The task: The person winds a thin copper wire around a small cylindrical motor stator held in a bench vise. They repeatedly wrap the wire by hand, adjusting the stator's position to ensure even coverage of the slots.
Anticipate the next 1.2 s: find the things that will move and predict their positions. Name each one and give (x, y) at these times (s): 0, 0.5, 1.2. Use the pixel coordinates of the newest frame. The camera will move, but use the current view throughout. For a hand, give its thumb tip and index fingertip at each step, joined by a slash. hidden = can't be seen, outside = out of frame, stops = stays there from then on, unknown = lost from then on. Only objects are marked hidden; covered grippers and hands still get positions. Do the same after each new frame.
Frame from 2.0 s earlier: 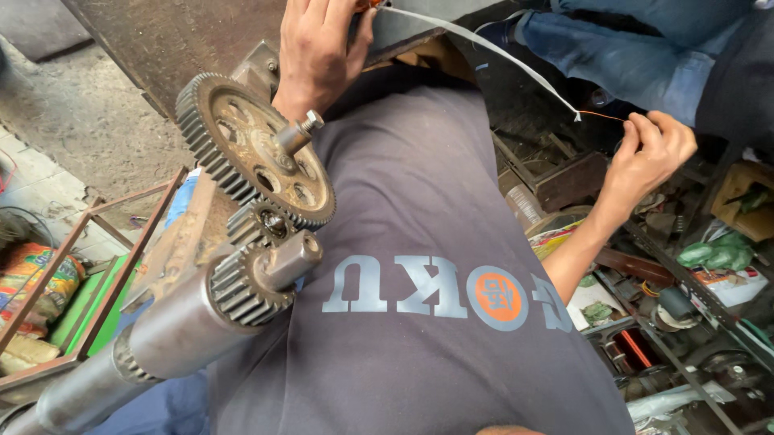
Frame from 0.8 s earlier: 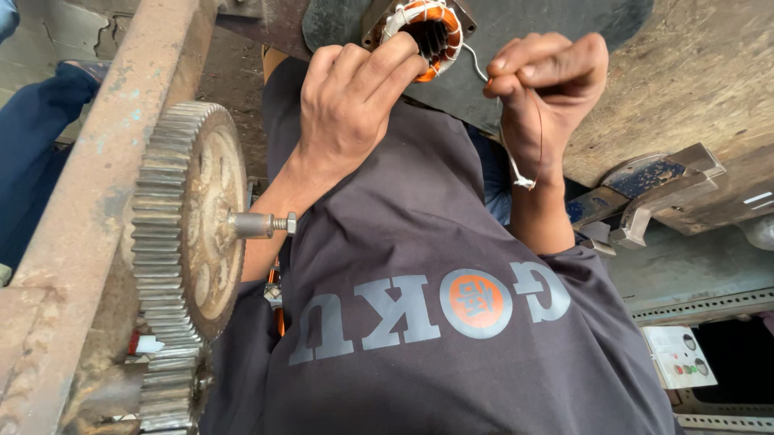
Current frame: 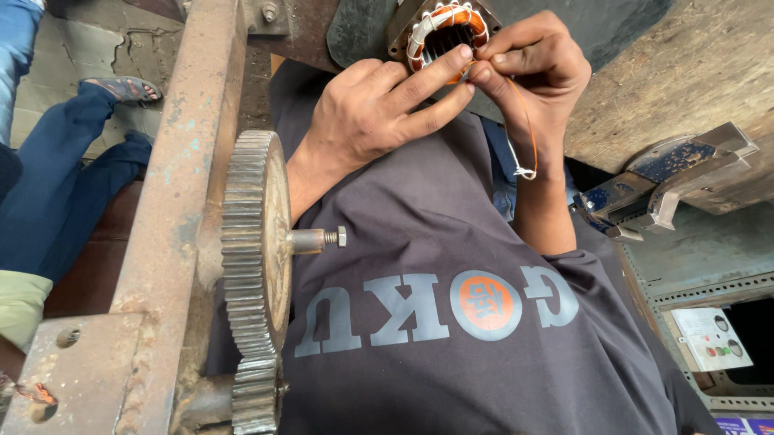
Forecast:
small motor stator with copper windings: (445, 35) (437, 18) (440, 9)
white binding cord with thin copper wire tip: (512, 147) (476, 156) (419, 109)
left hand: (418, 86)/(457, 82) (412, 67)/(437, 54) (423, 67)/(437, 43)
right hand: (471, 70)/(507, 73) (462, 77)/(489, 74) (470, 86)/(477, 47)

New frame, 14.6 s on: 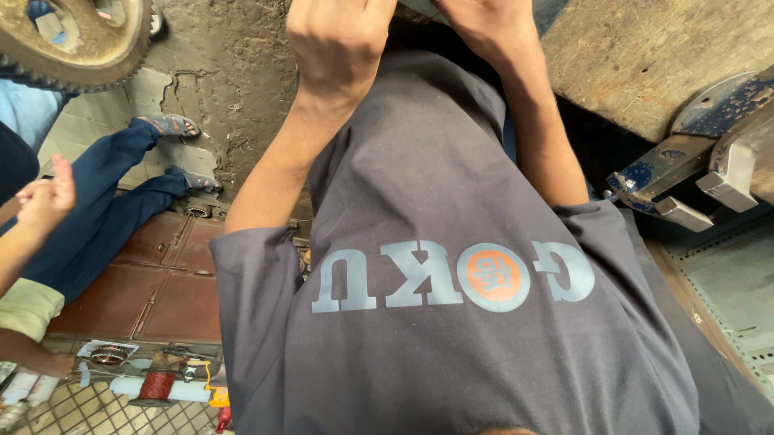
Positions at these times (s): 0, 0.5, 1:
left hand: outside/(375, 7) outside outside

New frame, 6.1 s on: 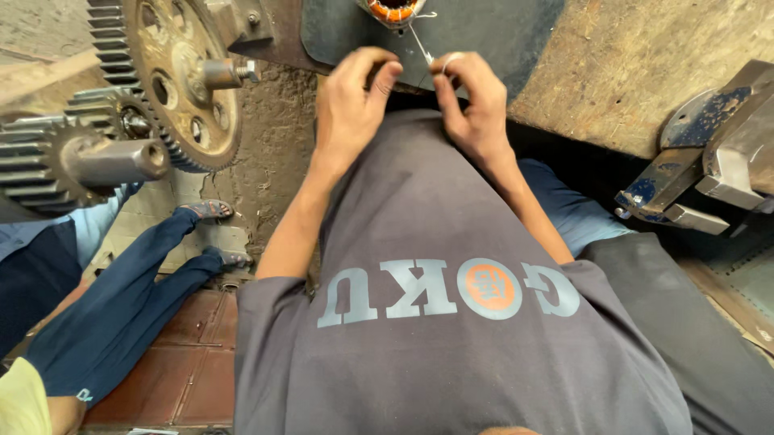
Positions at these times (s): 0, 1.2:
white binding cord with thin copper wire tip: (423, 48) (375, 88)
left hand: (402, 58)/(389, 42) (371, 58)/(349, 34)

